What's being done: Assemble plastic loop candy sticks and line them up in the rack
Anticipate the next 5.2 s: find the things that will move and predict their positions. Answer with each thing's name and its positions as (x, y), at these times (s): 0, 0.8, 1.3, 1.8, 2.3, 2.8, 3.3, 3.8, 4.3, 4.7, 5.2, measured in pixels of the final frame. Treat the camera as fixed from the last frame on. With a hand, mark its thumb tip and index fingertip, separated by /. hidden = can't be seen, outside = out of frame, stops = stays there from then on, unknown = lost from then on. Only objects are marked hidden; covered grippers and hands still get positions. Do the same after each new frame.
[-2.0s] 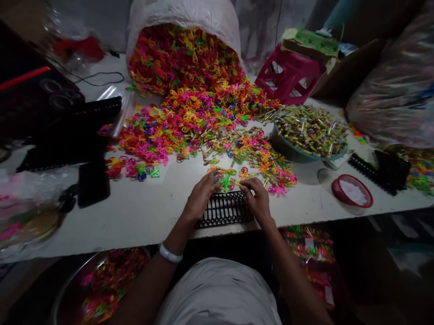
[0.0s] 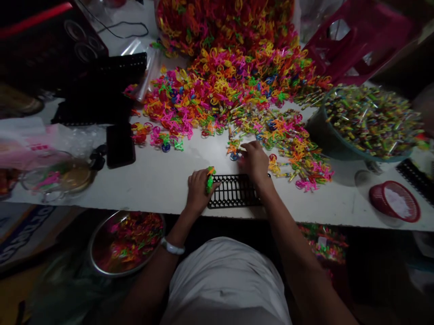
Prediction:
black plastic slotted rack: (239, 190) (241, 191) (242, 187) (241, 188) (241, 185) (244, 184) (244, 185) (243, 184) (244, 183) (247, 183) (251, 184)
orange and blue loop candy stick: (233, 151) (220, 182) (212, 183) (215, 183) (220, 180) (220, 180) (220, 180) (220, 180) (220, 180) (220, 180) hidden
pink and yellow loop candy stick: (246, 162) (246, 162) (246, 162) (246, 162) (259, 166) (220, 208) (229, 202) stops
yellow and red loop candy stick: (274, 164) (274, 164) (274, 164) (274, 164) (274, 164) (274, 164) (274, 164) (274, 164) (279, 164) (264, 169) (239, 169)
left hand: (216, 182)/(212, 171) (210, 190)/(208, 177) (204, 192)/(209, 179) (206, 189)/(209, 179) (217, 196)/(211, 176) (212, 201)/(212, 177) (208, 201)/(210, 176) (215, 202)/(212, 178) (206, 186)/(201, 166) (227, 170)/(227, 161) (228, 169)/(226, 158)
right hand: (240, 154)/(238, 151) (218, 187)/(213, 179) (215, 184)/(210, 179) (226, 175)/(217, 172) (248, 172)/(247, 169) (221, 208)/(213, 202) (240, 207)/(226, 200) unknown

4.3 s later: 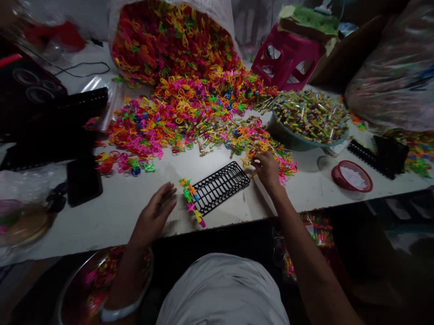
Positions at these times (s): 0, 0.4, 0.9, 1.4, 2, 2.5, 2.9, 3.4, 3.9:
black plastic slotted rack: (218, 189) (221, 187) (225, 188) (224, 189) (223, 189) (228, 189) (226, 188) (222, 186) (221, 186)
yellow and red loop candy stick: (249, 163) (230, 171) (208, 176) (202, 180) stops
blue and orange loop candy stick: hidden hidden hidden hidden (242, 161) (215, 177) (208, 184) (203, 181) (203, 181)
left hand: (179, 200)/(174, 181) (196, 180)/(197, 171) (197, 178)/(196, 168) (207, 173)/(208, 173) (209, 174)/(206, 169) (210, 173)/(208, 163) (212, 174)/(211, 168) (207, 170)/(205, 168) (204, 167)/(202, 160)
right hand: (252, 161)/(250, 159) (227, 180)/(232, 177) (202, 182)/(203, 181) (208, 180)/(202, 179) (232, 163)/(235, 163) (207, 183)/(206, 181) (211, 184)/(204, 180) (236, 153)/(234, 151) (232, 159)/(234, 157)

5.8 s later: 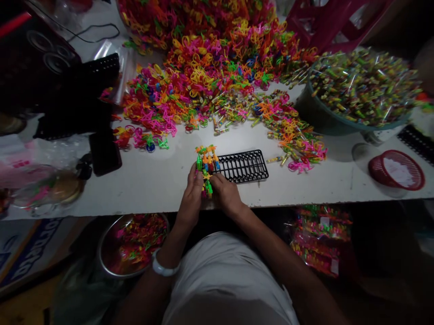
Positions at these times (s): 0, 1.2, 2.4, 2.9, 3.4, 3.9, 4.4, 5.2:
green and yellow loop candy stick: (208, 185) (220, 189) stops
yellow loop candy stick: hidden (301, 141) (214, 186) (222, 190) stops
left hand: (199, 173)/(197, 162) (220, 156)/(216, 139) (227, 170)/(229, 155) (221, 167)/(228, 156) (226, 168)/(227, 156) (225, 167)/(226, 155) (226, 167)/(226, 154) (246, 208)/(306, 279)
right hand: (211, 186)/(205, 179) (295, 141)/(293, 139) (214, 181)/(209, 174) (220, 189)/(217, 176) (217, 193)/(213, 186) (302, 161)/(302, 151) (309, 169)/(303, 165) outside/(187, 314)

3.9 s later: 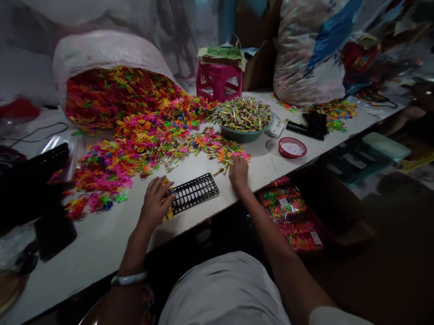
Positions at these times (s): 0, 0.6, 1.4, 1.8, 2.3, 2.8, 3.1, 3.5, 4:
bright pink loop candy stick: (243, 158) (243, 158) (243, 158) (243, 158) (241, 168) (230, 167) (186, 186) (177, 194) (181, 195)
left hand: (174, 193)/(174, 185) (174, 193)/(173, 184) (174, 209)/(215, 231) (171, 193)/(169, 180) (169, 184)/(164, 177) (171, 183)/(170, 177) (169, 189)/(168, 177) (173, 195)/(175, 184) (180, 197)/(177, 191)
right hand: (231, 166)/(230, 160) (239, 169)/(235, 168) (128, 296)/(117, 268) (243, 180)/(242, 172) (241, 177)/(244, 176) (240, 178)/(243, 177) (189, 201)/(191, 200) (184, 206)/(179, 204) (188, 206)/(182, 203)

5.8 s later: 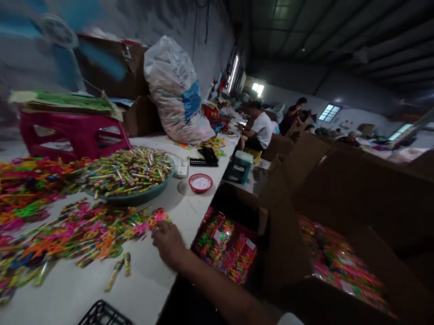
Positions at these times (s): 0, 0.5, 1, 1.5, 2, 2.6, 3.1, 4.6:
pink loop candy stick with yellow end: hidden (165, 222) (120, 278) outside outside outside outside outside
right hand: (151, 244)/(150, 238) (170, 227)/(173, 227) (118, 281)/(127, 269) outside outside outside outside (127, 262)/(134, 255)

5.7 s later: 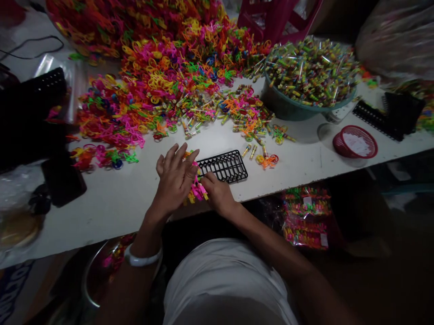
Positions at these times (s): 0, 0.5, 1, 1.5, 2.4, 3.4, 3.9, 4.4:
orange and red loop candy stick: (267, 162) (264, 156) (262, 152) (216, 158) hidden hidden hidden hidden
orange and yellow loop candy stick: hidden hidden hidden hidden (247, 131) (244, 138) (219, 152) (213, 155)
left hand: (195, 166)/(199, 151) (202, 168)/(200, 152) (201, 166)/(197, 147) (201, 163)/(199, 148) (208, 158)/(209, 149) (207, 157)/(207, 144) (207, 156)/(208, 143) unknown
right hand: (201, 187)/(198, 185) (260, 151)/(250, 147) (267, 160)/(266, 159) (205, 163)/(204, 160) (202, 168)/(196, 163) (235, 149)/(239, 145) (208, 158)/(212, 155) (204, 164)/(208, 157)

